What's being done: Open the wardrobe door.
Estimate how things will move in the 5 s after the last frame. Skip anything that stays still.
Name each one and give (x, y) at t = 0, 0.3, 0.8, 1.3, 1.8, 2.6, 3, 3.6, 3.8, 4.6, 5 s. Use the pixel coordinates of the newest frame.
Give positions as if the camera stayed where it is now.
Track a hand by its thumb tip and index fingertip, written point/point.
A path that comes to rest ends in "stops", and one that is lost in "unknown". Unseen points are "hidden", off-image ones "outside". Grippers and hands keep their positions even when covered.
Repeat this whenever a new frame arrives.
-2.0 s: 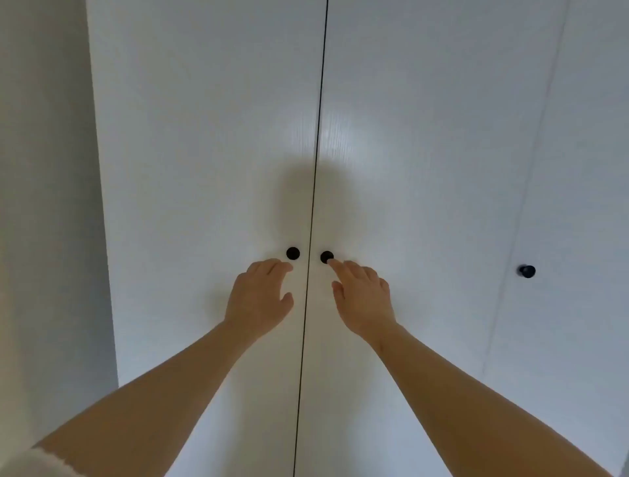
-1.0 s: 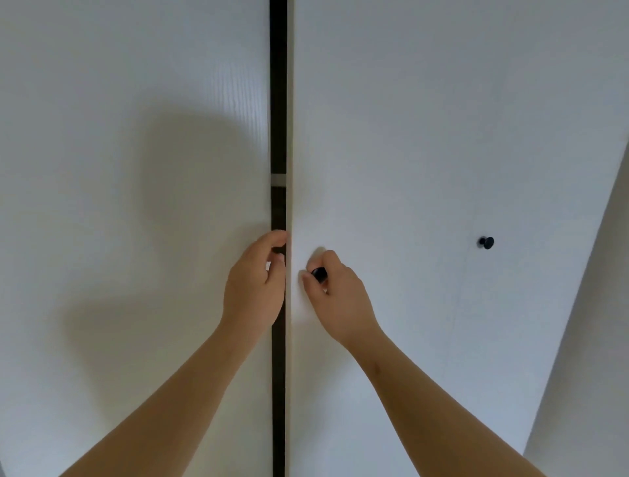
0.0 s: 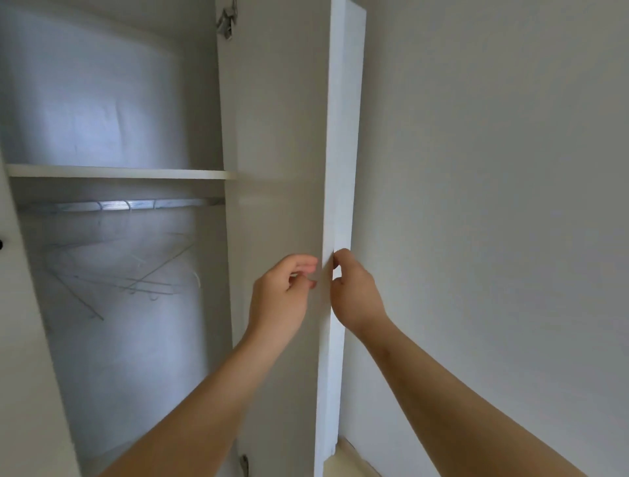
white wardrobe door with black knob: (280, 236) (306, 236) (336, 231) stops
white wardrobe door with black knob: (25, 364) (25, 364) (25, 364) (25, 364) outside outside hidden hidden hidden hidden hidden
left hand: (297, 274)/(321, 261) (316, 274)/(334, 253) (200, 271)/(211, 258) outside outside outside unknown
right hand: (343, 279)/(328, 273) (362, 282)/(358, 254) (249, 263)/(244, 250) (65, 256)/(56, 247) (58, 266)/(45, 259) outside outside unknown

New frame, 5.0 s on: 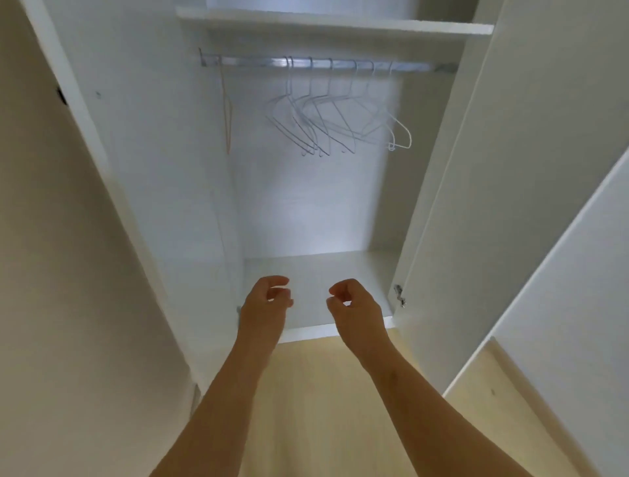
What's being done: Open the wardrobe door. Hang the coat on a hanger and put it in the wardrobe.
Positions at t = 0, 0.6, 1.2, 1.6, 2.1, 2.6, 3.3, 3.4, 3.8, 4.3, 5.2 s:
left hand: (285, 287)/(290, 277) outside unknown
right hand: (331, 296)/(327, 286) outside unknown

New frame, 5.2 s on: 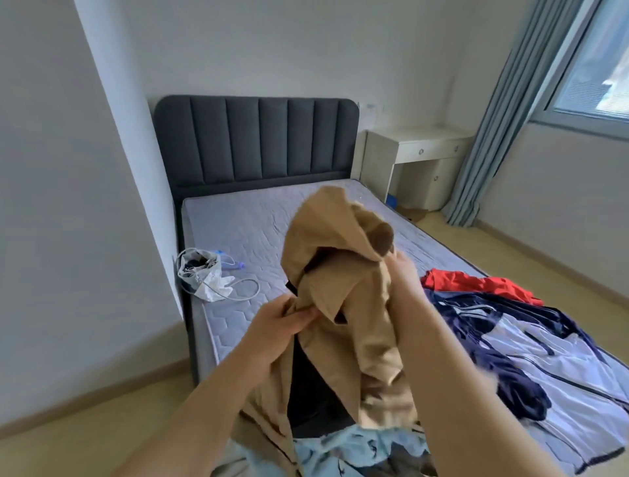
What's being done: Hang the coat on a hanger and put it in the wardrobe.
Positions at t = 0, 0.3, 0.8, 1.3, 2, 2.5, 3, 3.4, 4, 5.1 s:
tan and black coat: (334, 325) (317, 377) (320, 399) (329, 399) (306, 393) (295, 391) (252, 325) (20, 447) hidden hidden
left hand: (324, 310)/(315, 314) (273, 318)/(281, 337) (271, 352)/(267, 374) (275, 367)/(283, 380) (204, 354)/(200, 346) (192, 352)/(190, 352) (121, 252)/(123, 268) outside unknown
right hand: (370, 246)/(359, 246) (300, 344)/(316, 315) (370, 340)/(367, 333) (285, 424)/(294, 393) (290, 350)/(289, 358) (243, 381)/(264, 384) (271, 294)/(268, 289) outside unknown

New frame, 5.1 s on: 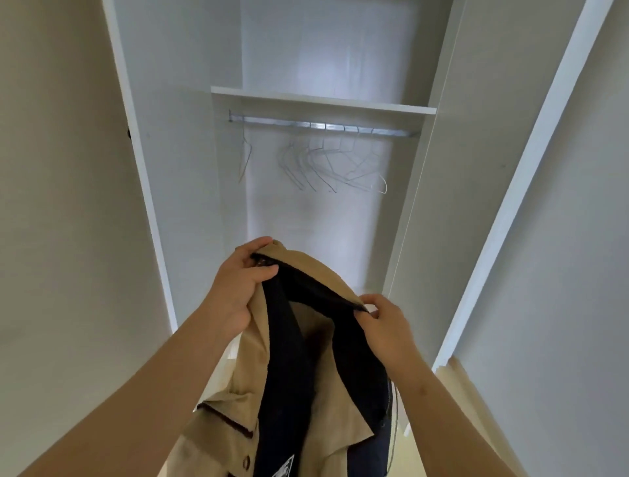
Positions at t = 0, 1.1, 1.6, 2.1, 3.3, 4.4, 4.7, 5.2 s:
tan and black coat: (300, 374) (288, 319) (284, 327) (273, 334) (336, 324) (246, 218) (238, 198) (241, 173)
left hand: (276, 271)/(275, 238) (289, 287)/(278, 224) (280, 246)/(288, 257) (295, 271)/(288, 270) (326, 227)/(307, 208) (210, 158)/(223, 163) (206, 138)/(219, 134) (211, 129)/(214, 125)
right hand: (357, 308)/(347, 300) (323, 262)/(303, 250) (342, 260)/(337, 262) (309, 252)/(294, 255) (363, 253)/(354, 253) (288, 189)/(287, 189) (273, 193)/(270, 192) (253, 174)/(248, 172)

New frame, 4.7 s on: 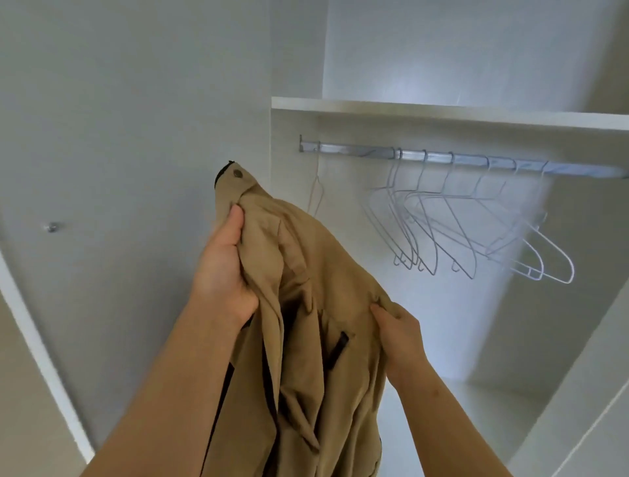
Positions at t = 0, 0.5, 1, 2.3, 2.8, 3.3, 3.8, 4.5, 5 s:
tan and black coat: (300, 339) (310, 258) (295, 238) (292, 231) (298, 249) (319, 288) (309, 335) (383, 325) (392, 322)
pink wire hanger: (316, 192) (316, 192) (307, 200) (310, 190) (330, 213) (357, 279) (380, 302) (397, 334) (424, 300)
left hand: (240, 205)/(268, 199) (262, 174)/(268, 167) (254, 177)/(266, 172) (263, 177)/(275, 175) (273, 190)/(283, 185) (300, 215)/(310, 216) (278, 224)/(289, 229) (393, 209)/(392, 209) (368, 278)/(363, 218)
right hand: (372, 306)/(367, 308) (329, 241)/(321, 237) (291, 217)/(299, 216) (303, 200)/(299, 195) (331, 228)/(328, 226) (349, 262)/(358, 249) (407, 264)/(398, 275) (391, 298)/(387, 273) (421, 249)/(431, 254)

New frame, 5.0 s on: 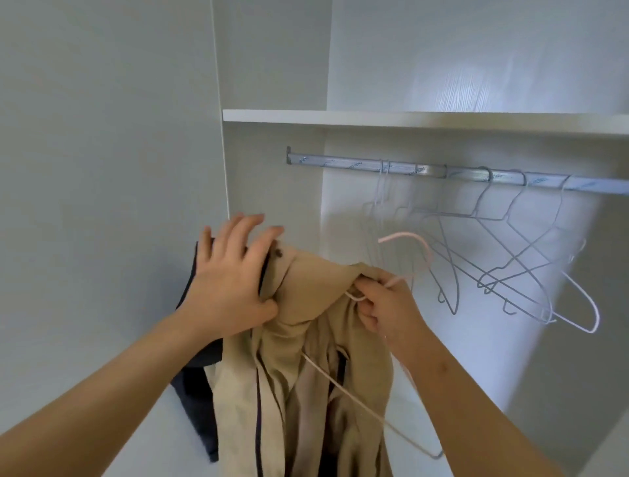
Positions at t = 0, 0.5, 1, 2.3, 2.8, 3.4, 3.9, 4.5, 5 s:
tan and black coat: (290, 364) (293, 356) (267, 313) (293, 335) (334, 335) (334, 327) (333, 347) (333, 369) (323, 279)
pink wire hanger: (369, 339) (370, 288) (363, 208) (336, 279) (356, 254) (352, 260) (341, 272) (337, 295) (324, 199)
left hand: (273, 307)/(279, 238) (309, 247)/(291, 253) (298, 176)/(280, 191) (284, 222)/(250, 221) (309, 229)/(300, 227) (244, 182)/(259, 186) (305, 254)/(299, 227) (305, 260)/(307, 246) (275, 216)/(280, 213)
right hand: (350, 278)/(354, 286) (414, 244)/(428, 235) (347, 296)/(351, 267) (407, 229)/(408, 244) (370, 230)/(367, 249) (414, 259)/(426, 287) (393, 261)/(415, 285) (376, 284)/(382, 306) (339, 232)/(332, 234)

